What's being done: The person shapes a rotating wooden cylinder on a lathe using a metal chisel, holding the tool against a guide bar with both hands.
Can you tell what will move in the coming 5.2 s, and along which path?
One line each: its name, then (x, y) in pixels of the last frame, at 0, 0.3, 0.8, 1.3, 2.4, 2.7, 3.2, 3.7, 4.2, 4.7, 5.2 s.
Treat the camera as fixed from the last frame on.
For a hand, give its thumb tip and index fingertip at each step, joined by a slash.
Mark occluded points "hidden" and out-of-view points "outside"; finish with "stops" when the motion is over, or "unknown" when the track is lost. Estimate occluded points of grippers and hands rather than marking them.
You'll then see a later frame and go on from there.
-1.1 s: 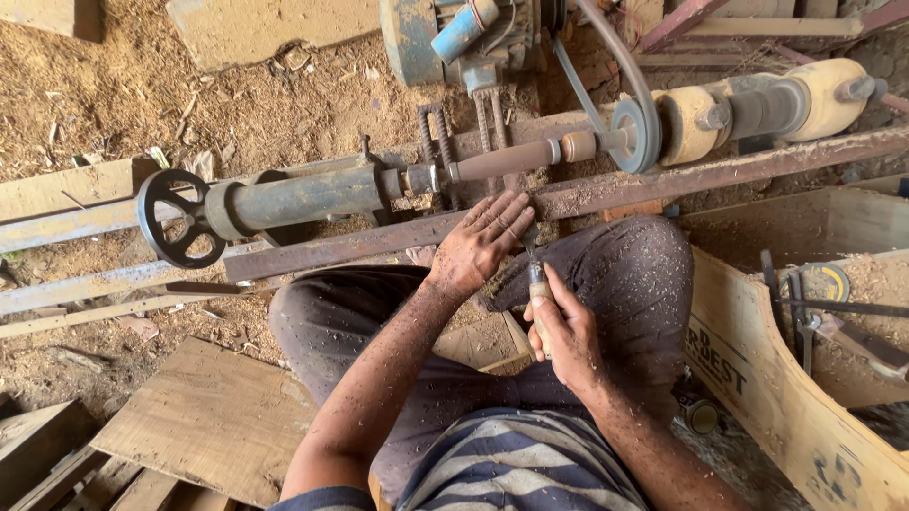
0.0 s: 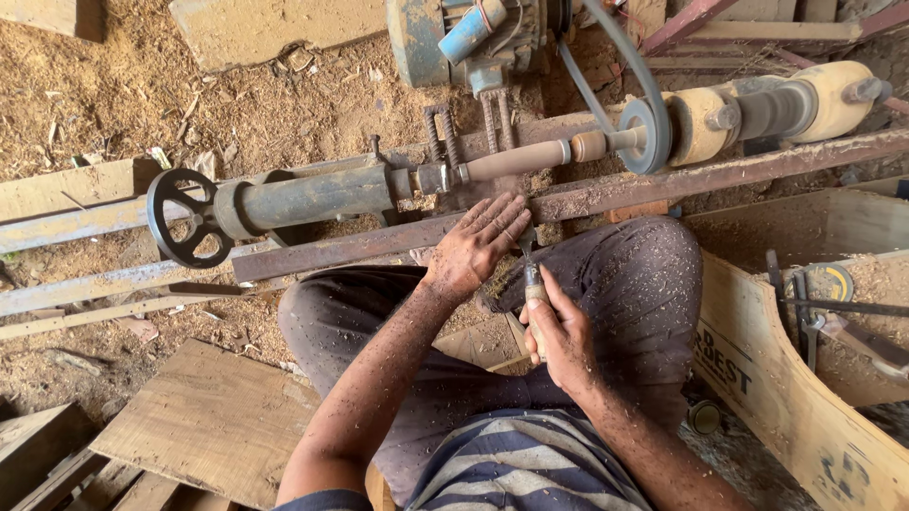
metal chisel with wooden handle: (531, 271) (526, 272) (516, 275) (508, 276) (495, 274) (496, 271) (496, 267) (517, 282) (608, 309) (648, 289) (640, 283)
left hand: (500, 244)/(526, 208) (499, 245)/(522, 208) (487, 252)/(512, 211) (488, 255)/(505, 212) (476, 258)/(496, 211) (470, 239)/(498, 207) (476, 233)/(499, 205) (486, 253)/(498, 223) (515, 185)/(504, 181) (541, 136)/(530, 104) (539, 142)/(525, 113)
right hand: (534, 304)/(540, 267) (530, 304)/(536, 268) (520, 309)/(527, 271) (510, 311)/(518, 272) (496, 307)/(508, 269) (496, 304)/(507, 266) (496, 303)/(508, 263) (523, 325)/(530, 283) (613, 348)/(619, 309) (653, 319)/(659, 289) (646, 321)/(651, 284)

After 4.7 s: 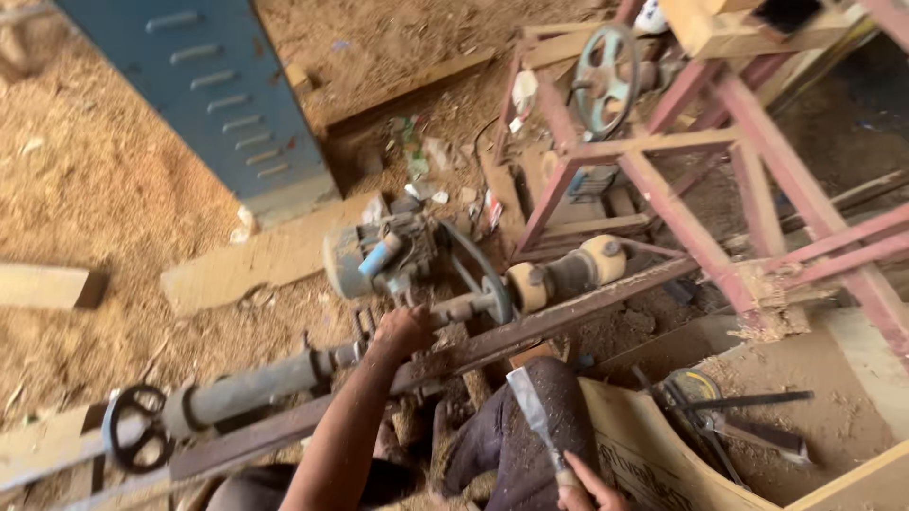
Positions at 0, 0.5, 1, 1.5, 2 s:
left hand: (435, 337)/(425, 317) (435, 342)/(423, 323) (433, 330)/(429, 328) (438, 328)/(432, 326) (406, 334)/(401, 328)
right hand: (566, 485)/(565, 454) (561, 488)/(560, 451) (559, 489)/(561, 454) (559, 497)/(559, 461) (558, 505)/(560, 469)

